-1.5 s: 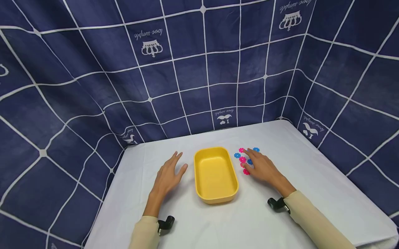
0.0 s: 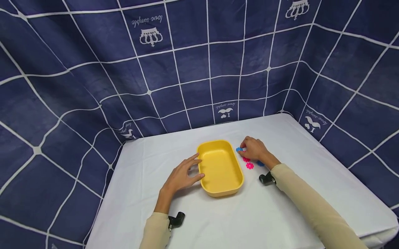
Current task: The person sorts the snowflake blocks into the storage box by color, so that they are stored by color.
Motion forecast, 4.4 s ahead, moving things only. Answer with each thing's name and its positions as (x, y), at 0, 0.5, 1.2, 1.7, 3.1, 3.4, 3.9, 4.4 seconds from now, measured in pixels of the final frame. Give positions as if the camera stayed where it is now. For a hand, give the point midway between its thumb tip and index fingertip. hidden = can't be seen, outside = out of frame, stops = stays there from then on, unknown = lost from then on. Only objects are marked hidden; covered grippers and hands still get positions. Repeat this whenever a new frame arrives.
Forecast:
blue snowflake block: (239, 149) (238, 141) (227, 146) (215, 152) (206, 172) (209, 178) (211, 186) (212, 186)
right hand: (239, 151) (238, 143) (227, 148) (215, 155) (205, 175) (207, 181) (210, 188) (210, 187)

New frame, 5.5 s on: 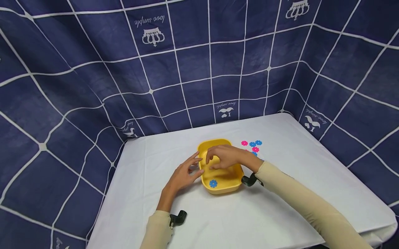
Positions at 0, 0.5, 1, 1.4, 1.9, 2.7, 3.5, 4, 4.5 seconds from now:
right hand: (206, 168) (209, 166) (215, 161) (221, 157) (227, 154) (234, 150) (247, 145) (253, 145) (254, 150)

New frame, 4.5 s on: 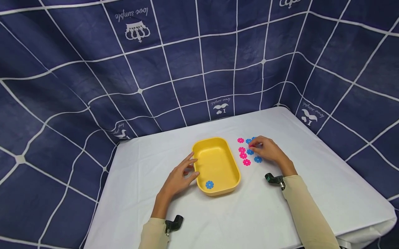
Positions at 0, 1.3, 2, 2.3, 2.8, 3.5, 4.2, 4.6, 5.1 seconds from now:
blue snowflake block: (250, 151) (250, 153) (250, 153) (249, 152) (248, 146) (247, 141) (238, 139) (232, 138) (219, 139)
right hand: (250, 149) (249, 154) (249, 154) (249, 154) (248, 150) (246, 144) (238, 141) (231, 141) (218, 142)

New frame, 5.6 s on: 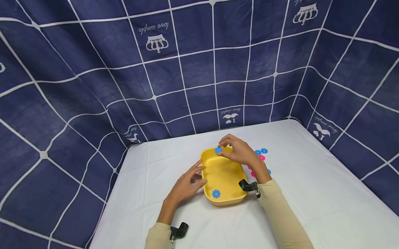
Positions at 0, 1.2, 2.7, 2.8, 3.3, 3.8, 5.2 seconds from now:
blue snowflake block: (218, 150) (211, 156) (209, 172) (210, 173) (211, 178) (211, 183) (212, 184)
right hand: (216, 153) (209, 159) (207, 175) (207, 176) (208, 182) (209, 186) (210, 185)

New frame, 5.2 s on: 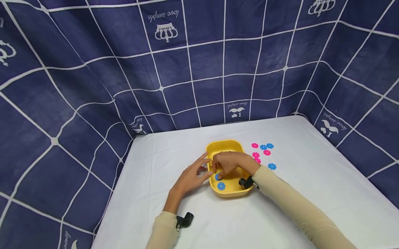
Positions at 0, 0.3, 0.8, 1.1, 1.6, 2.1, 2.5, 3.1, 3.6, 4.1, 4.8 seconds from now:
right hand: (215, 178) (214, 175) (213, 166) (214, 165) (216, 160) (227, 152) (236, 146) (249, 141) (257, 138) (266, 137) (264, 141)

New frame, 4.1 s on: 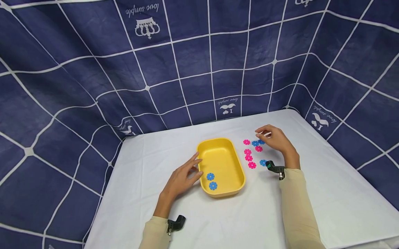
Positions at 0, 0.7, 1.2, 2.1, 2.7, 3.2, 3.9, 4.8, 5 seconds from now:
blue snowflake block: (255, 143) (255, 143) (255, 143) (255, 143) (255, 144) (255, 144) (254, 141) (254, 135) (253, 134)
right hand: (256, 134) (255, 138) (255, 141) (255, 145) (255, 145) (256, 145) (254, 143) (254, 137) (253, 136)

